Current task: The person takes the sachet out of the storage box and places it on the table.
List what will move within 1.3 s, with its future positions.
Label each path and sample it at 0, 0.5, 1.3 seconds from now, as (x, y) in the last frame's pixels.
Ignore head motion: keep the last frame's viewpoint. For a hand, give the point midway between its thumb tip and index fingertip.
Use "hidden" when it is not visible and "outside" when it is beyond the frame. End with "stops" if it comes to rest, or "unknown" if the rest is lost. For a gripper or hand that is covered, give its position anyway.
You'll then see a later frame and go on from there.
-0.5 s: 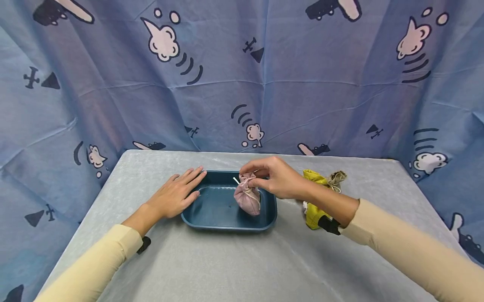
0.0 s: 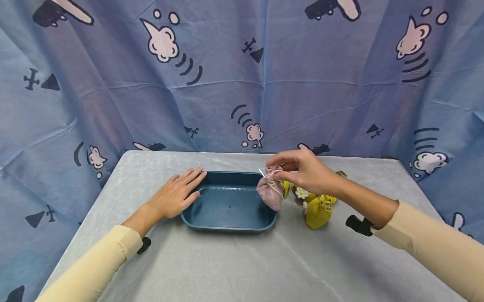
pink cloth sachet: (271, 190) (292, 191) (294, 205)
right hand: (278, 174) (300, 173) (302, 189)

